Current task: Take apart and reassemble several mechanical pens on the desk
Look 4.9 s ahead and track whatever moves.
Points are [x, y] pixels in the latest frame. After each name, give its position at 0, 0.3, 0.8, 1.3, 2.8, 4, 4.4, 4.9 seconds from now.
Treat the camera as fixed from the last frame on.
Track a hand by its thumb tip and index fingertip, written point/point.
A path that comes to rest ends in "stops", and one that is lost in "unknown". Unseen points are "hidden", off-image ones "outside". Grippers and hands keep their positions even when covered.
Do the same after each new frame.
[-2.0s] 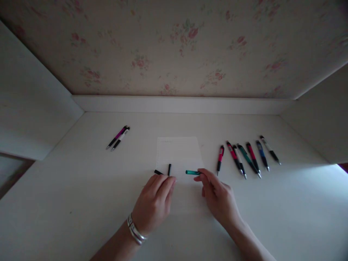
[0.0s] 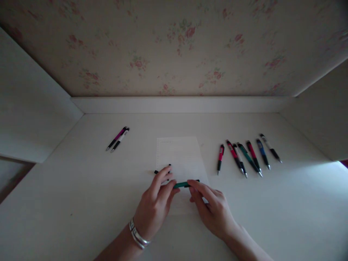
teal pen barrel: [185, 184] [185, 185] [184, 186] [165, 168] [167, 172] [155, 186] [147, 180] [149, 182]
left hand: [175, 188]/[178, 181] [178, 189]/[178, 186] [179, 190]/[182, 182] [172, 181]/[174, 177] [174, 182]/[177, 175] [145, 169]/[152, 189] [145, 169]/[149, 188] [164, 185]/[157, 191]
right hand: [193, 191]/[186, 183] [194, 192]/[186, 185] [192, 197]/[187, 180] [172, 206]/[170, 218] [180, 204]/[177, 214] [180, 201]/[175, 207] stops

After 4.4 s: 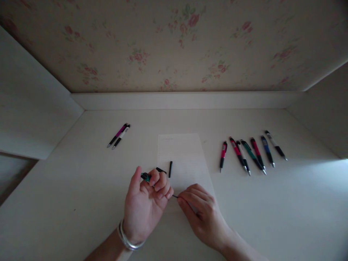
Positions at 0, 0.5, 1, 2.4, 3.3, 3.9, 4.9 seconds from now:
teal pen barrel: [148, 178] [150, 181] [125, 171] [136, 174] [151, 182] [155, 180] [137, 177]
thin ink refill: [175, 196] [178, 196] [160, 187] [166, 193] [174, 196] [178, 190] [170, 181]
small pen spring: hidden hidden [170, 200] [174, 196] [176, 197] [181, 191] [174, 181]
left hand: [146, 167]/[150, 186] [165, 184]/[158, 190] [136, 172]/[132, 179] [146, 175]/[141, 182] [162, 178]/[160, 189] [176, 183]/[177, 190] [164, 172]/[168, 180]
right hand: [181, 200]/[176, 206] [182, 199]/[177, 204] [177, 199]/[172, 194] [179, 201]/[176, 198] [180, 200]/[177, 198] [185, 194]/[182, 192] [186, 179]/[182, 176]

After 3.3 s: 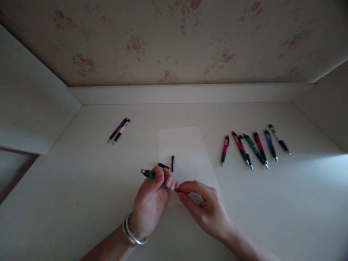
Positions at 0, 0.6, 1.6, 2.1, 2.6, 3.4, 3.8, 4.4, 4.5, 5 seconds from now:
teal pen barrel: [152, 175] [157, 174] [138, 171] [130, 163] [133, 164] [132, 164] [137, 166] [147, 170] [149, 171] [151, 171]
thin black pen tube: [172, 164] [172, 164] [172, 164] [176, 161] [180, 164] [177, 170] [173, 171] [171, 174] [172, 176] [174, 176]
thin ink refill: [176, 190] [180, 183] [172, 175] [157, 166] [159, 167] hidden hidden hidden hidden hidden
small pen spring: [178, 191] [182, 184] [175, 175] hidden hidden hidden hidden hidden hidden hidden
left hand: [164, 172]/[161, 183] [178, 177]/[179, 183] [165, 166]/[169, 174] [156, 159]/[160, 165] [157, 160]/[161, 164] [157, 159]/[160, 164] [161, 162]/[164, 168] [168, 165]/[175, 170] [169, 166]/[177, 169] [170, 167]/[177, 166]
right hand: [182, 193]/[178, 191] [187, 187]/[183, 186] [187, 173]/[183, 170] [178, 168]/[175, 166] [187, 168]/[182, 166] [186, 172]/[180, 173] [184, 173]/[178, 174] [181, 176]/[175, 177] [179, 177]/[175, 177] [179, 175]/[178, 174]

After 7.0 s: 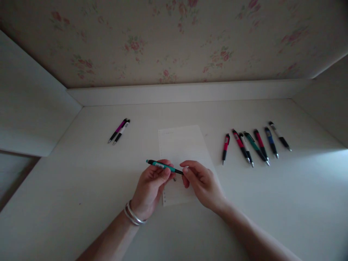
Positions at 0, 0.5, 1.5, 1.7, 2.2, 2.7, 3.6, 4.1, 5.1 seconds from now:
teal pen barrel: [160, 165] [156, 168] [158, 166] [157, 165] [157, 166] [157, 166] [154, 163] [156, 162] [144, 155]
thin black pen tube: [179, 172] [177, 173] [177, 172] [180, 173] [181, 173] [182, 172] [176, 170] [174, 173] [163, 166]
left hand: [171, 169]/[167, 162] [172, 171]/[167, 163] [171, 170]/[164, 161] [171, 169]/[164, 162] [170, 169]/[164, 162] [170, 168]/[163, 162] [164, 165]/[159, 157] [164, 165]/[147, 147] [152, 157]/[133, 143]
right hand: [184, 168]/[179, 167] [183, 170]/[178, 172] [180, 173]/[178, 181] [177, 177]/[177, 174] [178, 177]/[177, 178] [179, 174]/[177, 175] [184, 176]/[175, 167] [177, 176]/[173, 178] [171, 179]/[167, 172]

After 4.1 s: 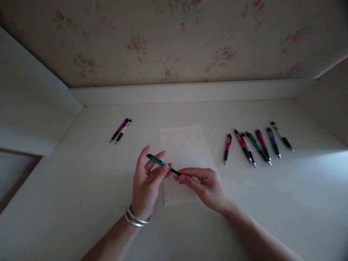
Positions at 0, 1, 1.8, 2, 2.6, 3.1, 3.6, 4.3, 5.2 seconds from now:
teal pen barrel: [159, 162] [147, 154] [132, 150] [136, 151] [138, 151] [145, 153] [144, 155] [150, 158] [155, 163]
thin black pen tube: [176, 173] [166, 166] [152, 157] [156, 159] [158, 161] [164, 165] [165, 165] [168, 168] hidden
left hand: [167, 164]/[149, 147] [155, 157]/[135, 143] [141, 151]/[121, 141] [145, 152]/[126, 141] [146, 153]/[126, 141] [152, 156]/[143, 148] [154, 157]/[143, 149] [158, 159]/[148, 151] [172, 167]/[167, 161]
right hand: [179, 176]/[175, 178] [174, 179]/[169, 172] [162, 176]/[154, 173] [163, 176]/[156, 177] [178, 169]/[172, 164] [178, 174]/[174, 170] [176, 174]/[174, 169] [177, 174]/[177, 169] [187, 160]/[184, 161]

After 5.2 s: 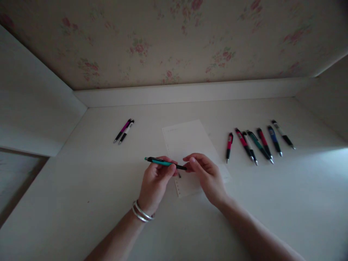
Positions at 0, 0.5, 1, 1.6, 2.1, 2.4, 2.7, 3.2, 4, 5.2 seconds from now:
teal pen barrel: [159, 162] [151, 159] [150, 159] [152, 160] [151, 160] [151, 160] [152, 160] [155, 161] [159, 163] [162, 161]
black rubber pen grip: [182, 167] [173, 162] [172, 162] [175, 164] [174, 164] [174, 163] [175, 164] [177, 165] [180, 167] [181, 173]
silver pen tip cone: [179, 175] hidden hidden [191, 162] [184, 166] [187, 164] [186, 166] [184, 166] hidden hidden
left hand: [175, 165]/[170, 160] [167, 160]/[162, 157] [166, 160]/[161, 157] [169, 162]/[163, 158] [168, 162]/[163, 158] [168, 162]/[162, 158] [169, 162]/[163, 159] [172, 164]/[165, 158] [174, 167]/[166, 156] [174, 168]/[168, 162]
right hand: [190, 158]/[187, 160] [180, 173]/[176, 175] [183, 172]/[181, 174] [194, 159]/[193, 162] [186, 166]/[186, 164] [188, 166]/[188, 164] [186, 168]/[186, 166] [186, 168]/[183, 168] [190, 165]/[187, 181] [185, 176]/[186, 190]

